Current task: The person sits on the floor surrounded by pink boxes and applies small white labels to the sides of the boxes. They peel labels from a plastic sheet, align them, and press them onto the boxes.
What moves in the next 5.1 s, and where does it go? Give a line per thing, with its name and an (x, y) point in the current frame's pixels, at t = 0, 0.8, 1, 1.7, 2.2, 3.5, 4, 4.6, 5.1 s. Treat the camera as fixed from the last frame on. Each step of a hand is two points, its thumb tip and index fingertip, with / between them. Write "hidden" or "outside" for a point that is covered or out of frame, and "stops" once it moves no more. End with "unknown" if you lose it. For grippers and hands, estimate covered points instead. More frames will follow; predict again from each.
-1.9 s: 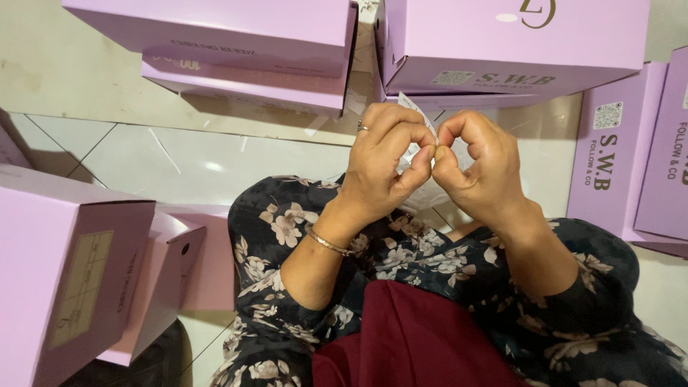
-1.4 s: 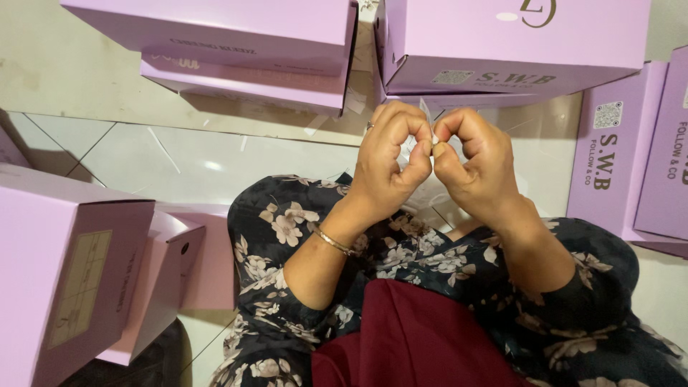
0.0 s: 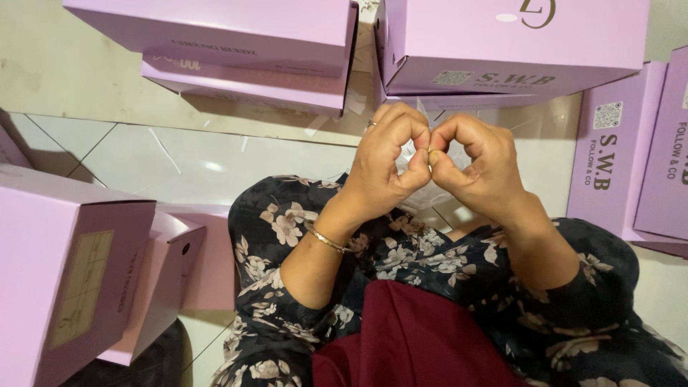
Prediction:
white printed label: (425, 120) (424, 126) (429, 119) (434, 154) (432, 149) (430, 150) (454, 237) (460, 290) (445, 276)
left hand: (426, 155)/(418, 146) (424, 147)/(418, 140) (427, 147)/(420, 138) (431, 147)/(426, 146) (427, 143)/(420, 140) (450, 162)/(443, 135) (477, 244)/(467, 229) (481, 298)/(480, 292) (473, 293)/(471, 283)
right hand: (433, 154)/(438, 149) (435, 148)/(438, 146) (435, 147)/(441, 144) (439, 149)/(443, 150) (446, 149)/(439, 137) (458, 153)/(458, 149) (486, 227)/(495, 226) (506, 282)/(495, 276) (493, 301)/(492, 274)

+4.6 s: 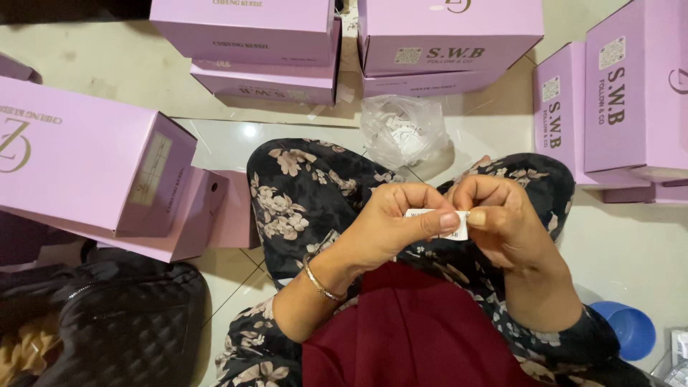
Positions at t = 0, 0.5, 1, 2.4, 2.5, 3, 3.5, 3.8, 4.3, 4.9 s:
white printed label: (436, 224) (422, 212) (429, 221) (428, 216) (422, 192) (434, 180) (442, 197) (444, 199) (444, 209) (452, 177)
left hand: (449, 218)/(451, 220) (441, 213)/(442, 210) (443, 219)/(444, 217) (441, 208)/(438, 202) (432, 195)/(423, 173) (445, 219)/(438, 212) (447, 218)/(439, 209) (444, 219)/(439, 205) (440, 203)/(440, 200) (443, 204)/(437, 195)
right hand: (475, 214)/(468, 215) (467, 233)/(463, 210) (479, 222)/(472, 212) (458, 214)/(457, 211) (460, 203)/(460, 201) (455, 210)/(462, 207) (452, 211)/(461, 209) (451, 211)/(456, 210) (453, 204)/(455, 201) (453, 199)/(459, 196)

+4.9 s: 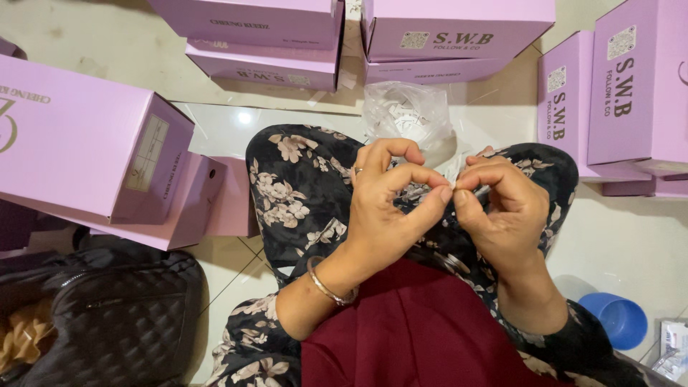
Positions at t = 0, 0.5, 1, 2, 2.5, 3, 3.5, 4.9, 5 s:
white printed label: (456, 168) (449, 148) (435, 152) (433, 162) (452, 178) (441, 158) (441, 155) (434, 148) (446, 145)
left hand: (447, 195)/(441, 186) (442, 193)/(439, 184) (440, 195)/(437, 183) (449, 211)/(445, 198) (449, 207)/(443, 200) (448, 201)/(442, 191) (451, 203)/(442, 191) (439, 186)/(433, 178) (437, 183)/(434, 175)
right hand: (455, 190)/(462, 187) (457, 191)/(460, 180) (454, 191)/(458, 184) (465, 200)/(464, 197) (466, 202)/(464, 199) (470, 199)/(464, 189) (460, 197)/(462, 192) (456, 186)/(457, 174) (458, 183)/(459, 174)

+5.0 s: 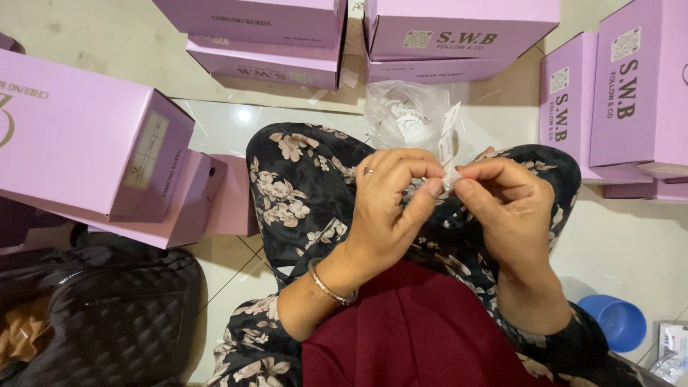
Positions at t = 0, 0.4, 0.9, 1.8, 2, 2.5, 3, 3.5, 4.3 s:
white printed label: (448, 145) (457, 143) (449, 160) (371, 128) (361, 125) (451, 178) (451, 178) (456, 180) (537, 152)
label backing strip: hidden hidden (483, 148) (525, 155) (430, 208) (387, 228) stops
left hand: (439, 183)/(436, 175) (445, 188)/(438, 170) (418, 170)/(414, 158) (349, 144)/(344, 141) (337, 143)/(334, 140) (417, 182)/(414, 176) (419, 177)/(417, 172) (419, 180)/(418, 174) (398, 166)/(395, 162)
right hand: (460, 183)/(460, 174) (462, 176)/(462, 170) (496, 163)/(497, 159) (537, 150)/(538, 147) (453, 203)/(445, 199) (506, 171)/(464, 163) (497, 172)/(498, 175) (502, 177)/(505, 177) (580, 148)/(560, 155)

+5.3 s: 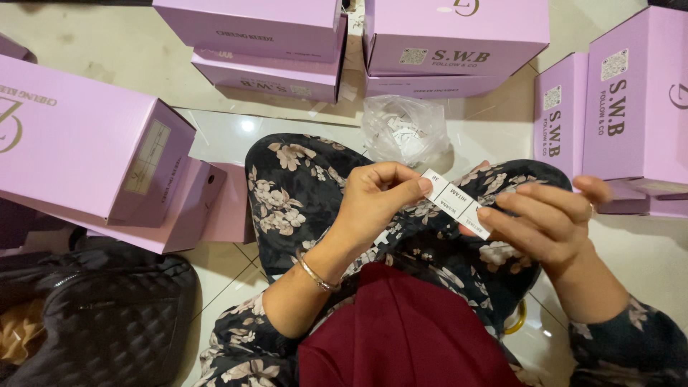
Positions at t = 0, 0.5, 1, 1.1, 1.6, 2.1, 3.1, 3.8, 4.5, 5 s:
white printed label: (456, 202) (423, 179) (467, 176) (463, 179) (580, 6) (605, 43) hidden (502, 101) (514, 176) (465, 175)
pink shoe box: (456, 32) (456, 32) (456, 32) (456, 32) (457, 15) (463, 48) (462, 129) (466, 169) (440, 163) (430, 161)
left hand: (424, 184)/(427, 184) (406, 166)/(403, 164) (458, 196)/(444, 188) (452, 191)/(439, 180) (378, 62)/(363, 10) (435, 124)/(465, 74) (354, 161)/(341, 121) (434, 242)/(462, 120) (397, 209)/(414, 143) (422, 188)/(409, 169)
right hand: (474, 218)/(477, 221) (482, 208)/(496, 178) (460, 203)/(468, 192) (458, 201)/(469, 195) (551, 9)/outside (563, 17)/(621, 27) (536, 186)/(648, 93) (429, 227)/(494, 117) (525, 179)/(527, 165) (492, 189)/(490, 177)

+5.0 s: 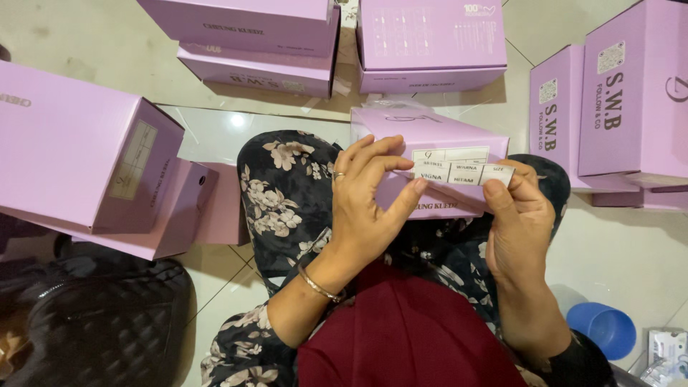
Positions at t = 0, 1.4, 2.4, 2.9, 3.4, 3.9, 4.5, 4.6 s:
white printed label: (462, 172) (452, 174) (441, 181) (440, 170) stops
left hand: (419, 186)/(406, 167) (410, 180)/(403, 177) (405, 187)/(397, 181) (398, 171)/(390, 170) (403, 170)/(391, 169) stops
right hand: (490, 185)/(487, 172) (484, 183)/(479, 178) (481, 181)/(484, 178) (480, 169)/(484, 171) (478, 165)/(486, 170) stops

